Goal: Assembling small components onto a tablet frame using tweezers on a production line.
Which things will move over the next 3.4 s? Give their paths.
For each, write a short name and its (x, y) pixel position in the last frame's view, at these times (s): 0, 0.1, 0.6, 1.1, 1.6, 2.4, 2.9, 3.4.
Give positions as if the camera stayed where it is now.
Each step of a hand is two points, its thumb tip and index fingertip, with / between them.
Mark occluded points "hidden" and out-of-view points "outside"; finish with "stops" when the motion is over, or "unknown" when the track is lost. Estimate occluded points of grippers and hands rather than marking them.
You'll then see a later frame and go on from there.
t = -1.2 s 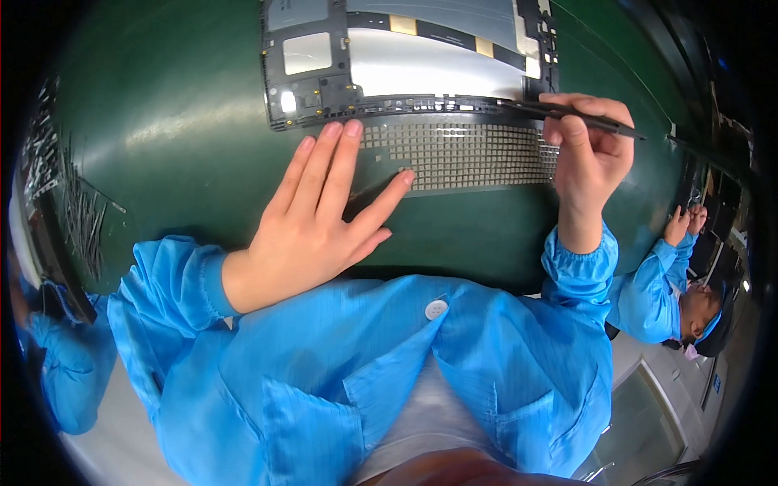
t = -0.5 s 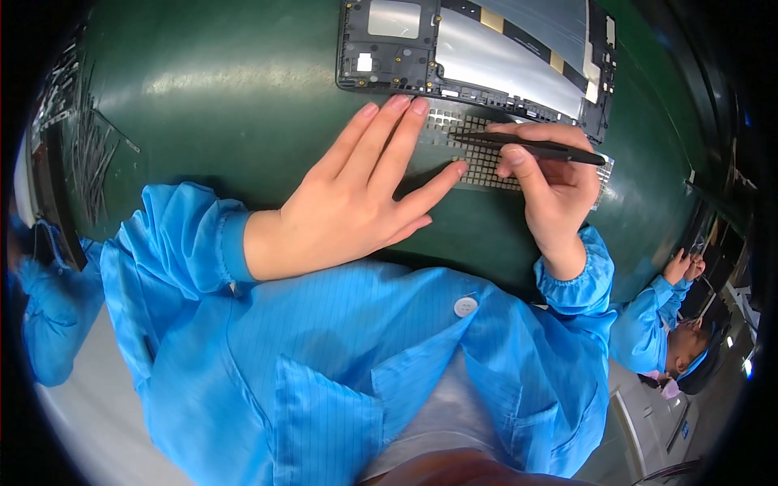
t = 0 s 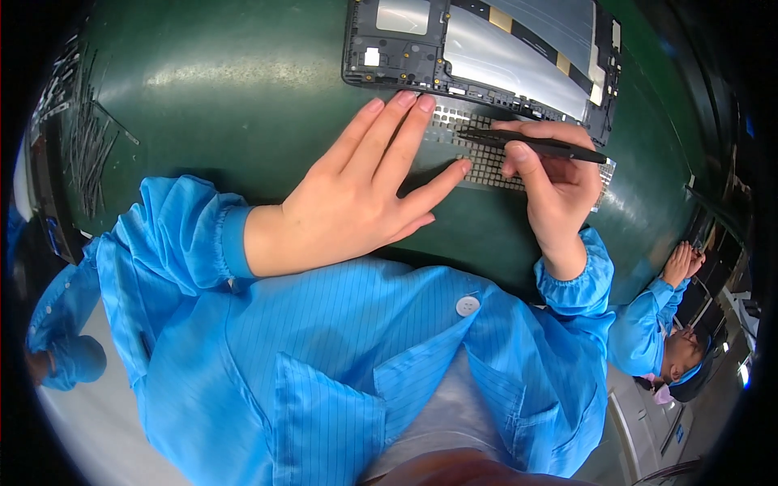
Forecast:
black tweezers: (532, 143) (529, 143) (624, 143) (622, 144) (569, 169) (548, 179) (630, 150) (631, 170)
right hand: (512, 148)/(526, 126) (506, 150)/(518, 129) (621, 141)/(634, 131) (612, 140)/(624, 129) (546, 170)/(565, 149) (513, 177)/(532, 162) (621, 145)/(635, 137) (617, 158)/(634, 151)

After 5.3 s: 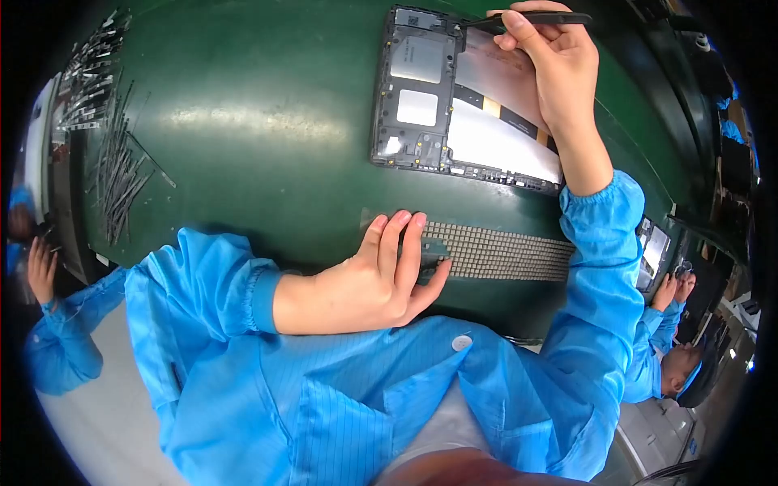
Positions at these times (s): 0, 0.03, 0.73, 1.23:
black tweezers: (529, 19) (522, 18) (677, 133) hidden
black tablet frame with silver panel: (477, 103) (477, 103) (477, 103) (452, 48)
black tablet frame with silver panel: (653, 253) (653, 253) (653, 253) (624, 238)
left hand: (411, 281)/(441, 257) (410, 280)/(440, 257) (436, 266)/(471, 246) (486, 183)/(494, 170)
right hand: (512, 14)/(518, 4) (517, 16)/(522, 5) (683, 124)/(675, 110) (653, 251)/(659, 261)

